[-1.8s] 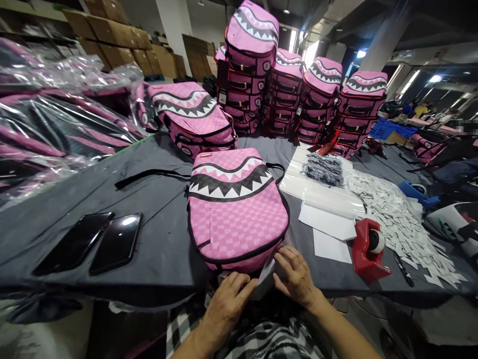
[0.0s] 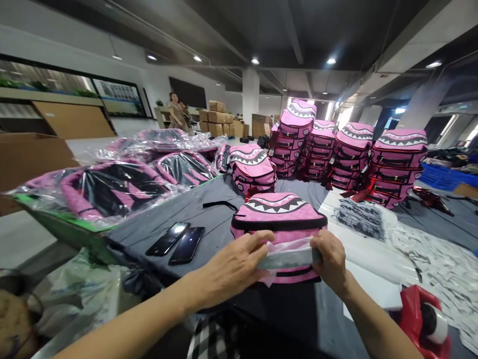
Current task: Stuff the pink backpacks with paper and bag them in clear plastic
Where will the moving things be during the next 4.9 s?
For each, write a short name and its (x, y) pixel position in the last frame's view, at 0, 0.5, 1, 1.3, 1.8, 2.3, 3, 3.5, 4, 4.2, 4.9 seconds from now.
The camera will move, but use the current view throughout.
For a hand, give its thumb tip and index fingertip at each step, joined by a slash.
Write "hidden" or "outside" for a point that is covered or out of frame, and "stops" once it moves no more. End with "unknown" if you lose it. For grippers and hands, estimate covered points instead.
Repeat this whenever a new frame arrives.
white wrapping paper sheet: (288, 258) (278, 298) (276, 313) (279, 306) (278, 309) (272, 312) (294, 303) (293, 307) (294, 304) (290, 305) (272, 310)
left hand: (265, 259)/(270, 252) (265, 307)/(263, 301) (262, 303)/(265, 303) (263, 306)/(266, 302) (267, 314)/(274, 306) (258, 320)/(260, 326) (289, 312)/(281, 328) (286, 325)/(282, 323) (281, 319)/(279, 326) (284, 320)/(283, 325) (250, 301)/(263, 294)
right hand: (312, 245)/(310, 254) (297, 284)/(292, 290) (294, 297)/(293, 301) (298, 296)/(293, 298) (294, 299)/(291, 300) (293, 303)/(296, 305) (295, 300)/(300, 302) (302, 287)/(300, 296) (308, 288)/(307, 295) (297, 306)/(293, 299) (288, 301)/(288, 306)

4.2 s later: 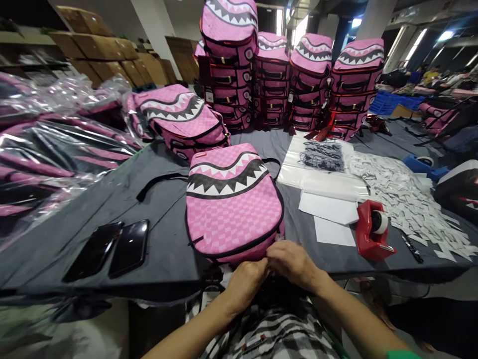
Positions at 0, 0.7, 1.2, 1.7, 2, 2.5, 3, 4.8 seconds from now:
white wrapping paper sheet: (270, 256) (254, 269) (275, 262) (282, 253) (287, 246) (286, 234) (285, 235) (293, 224)
left hand: (268, 268)/(269, 270) (228, 272)/(239, 262) (265, 270)/(266, 277) (293, 266)/(284, 275) (287, 257)/(277, 267) (276, 252)/(278, 246) (281, 250)/(278, 255) (283, 250)/(285, 241)
right hand: (276, 258)/(271, 253) (267, 255)/(269, 258) (272, 265)/(273, 251) (278, 248)/(277, 253) (304, 265)/(300, 253) (393, 241)/(387, 247) (385, 259)/(380, 270) unknown

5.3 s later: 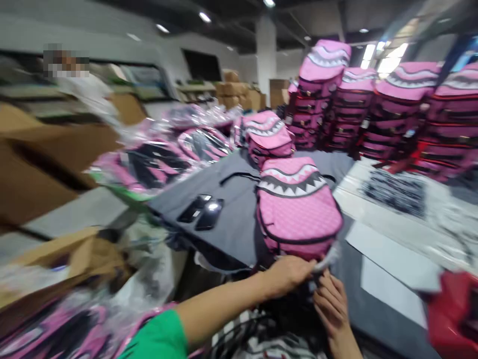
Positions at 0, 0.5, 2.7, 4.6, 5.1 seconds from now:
pink checkered shark-mouth backpack: (297, 207) (297, 207) (328, 231) (294, 209) (287, 221)
left hand: (312, 279)/(319, 269) (308, 274)/(310, 268) (265, 242)/(275, 234) (238, 174)/(239, 182) (241, 149)/(238, 162)
right hand: (330, 277)/(324, 269) (344, 287)/(335, 274) (269, 251)/(266, 249) (251, 184)/(254, 190) (260, 166)/(258, 164)

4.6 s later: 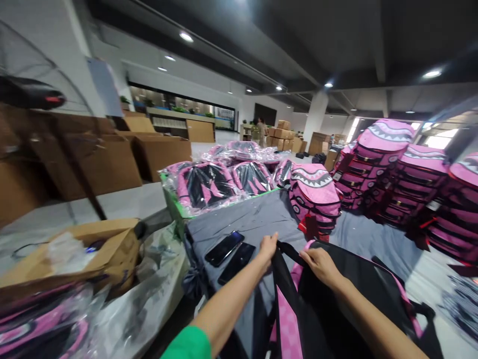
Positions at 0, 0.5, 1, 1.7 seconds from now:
pink checkered shark-mouth backpack: (347, 309) (350, 346) outside (346, 353)
left hand: (284, 229)/(282, 238) (314, 220)/(299, 227) (349, 249)/(337, 248) (397, 311)/(406, 318)
right hand: (299, 251)/(300, 258) (318, 234)/(315, 230) outside (408, 302)/(412, 304)

